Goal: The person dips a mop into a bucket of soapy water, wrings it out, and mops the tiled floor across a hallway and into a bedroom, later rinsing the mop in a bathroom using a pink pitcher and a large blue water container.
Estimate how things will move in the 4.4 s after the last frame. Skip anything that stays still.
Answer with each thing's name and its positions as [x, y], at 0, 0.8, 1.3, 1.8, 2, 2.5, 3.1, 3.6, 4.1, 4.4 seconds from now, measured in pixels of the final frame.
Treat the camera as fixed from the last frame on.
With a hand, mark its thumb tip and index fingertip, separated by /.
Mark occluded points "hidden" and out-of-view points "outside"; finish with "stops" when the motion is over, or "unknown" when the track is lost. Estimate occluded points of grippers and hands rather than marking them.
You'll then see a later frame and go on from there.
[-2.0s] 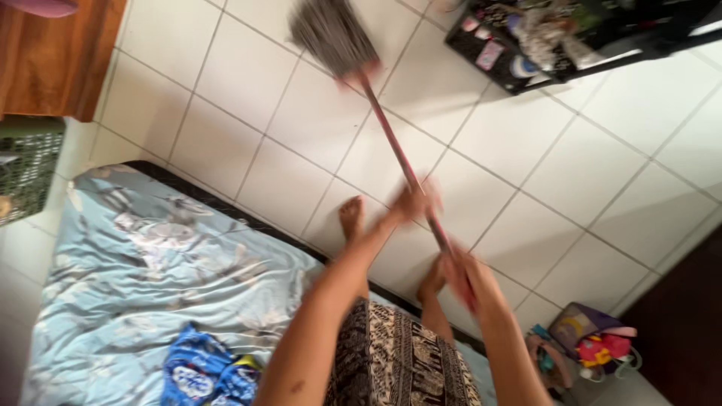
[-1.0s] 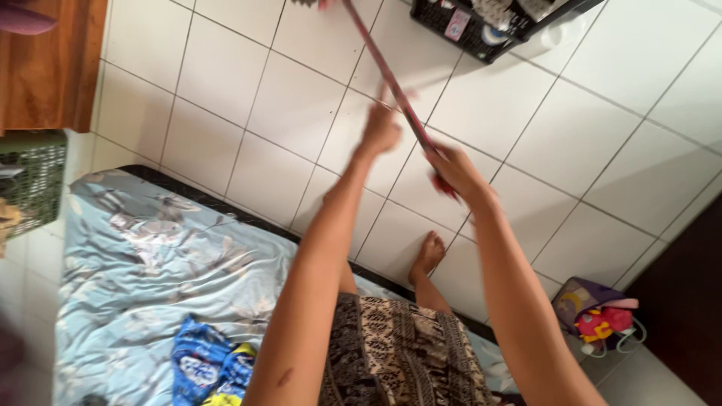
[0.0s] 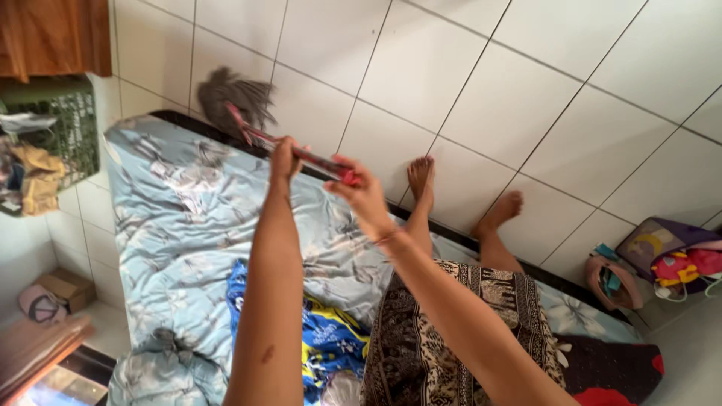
grey string mop with pink handle: [269, 138] [547, 178] [505, 218] outside [686, 223] [474, 224] outside outside [715, 264] [711, 322]
left hand: [313, 147]/[300, 148] [611, 183]/[601, 186] [563, 215]/[571, 208] outside [672, 244]/[668, 240] [484, 223]/[482, 218] outside outside [661, 299]/[636, 289] [627, 334]/[631, 334]
right hand: [334, 180]/[335, 158] outside [687, 262]/[669, 265] outside outside [593, 260]/[592, 276] outside outside outside outside

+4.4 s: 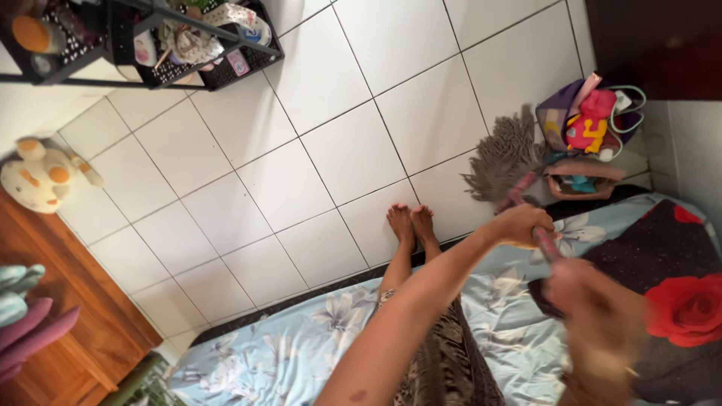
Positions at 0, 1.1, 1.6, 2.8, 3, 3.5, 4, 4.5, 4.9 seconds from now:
grey string mop with pink handle: [521, 203] outside outside outside outside outside outside hidden outside
left hand: [542, 239]/[549, 236] [490, 31]/[480, 39] outside outside outside outside outside outside outside
right hand: [564, 274]/[556, 278] outside/[548, 38] outside outside unknown

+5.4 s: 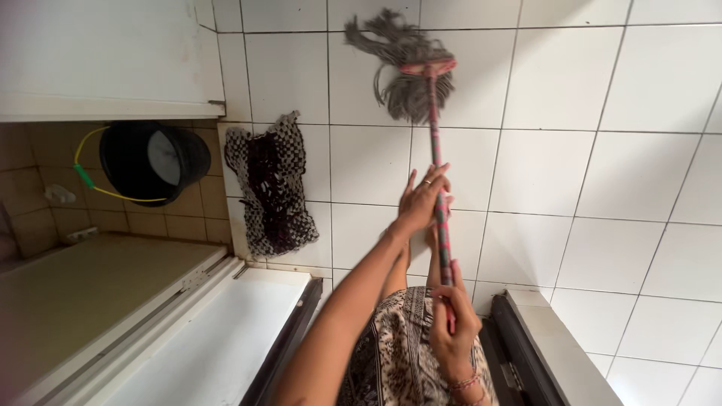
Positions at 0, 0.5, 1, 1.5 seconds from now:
grey string mop with pink handle: [435, 147] [364, 48] [82, 226] outside
left hand: [448, 196]/[443, 187] [424, 68]/[408, 69] [184, 162]/[187, 152] outside
right hand: [441, 291]/[435, 285] [408, 135]/[401, 109] outside outside

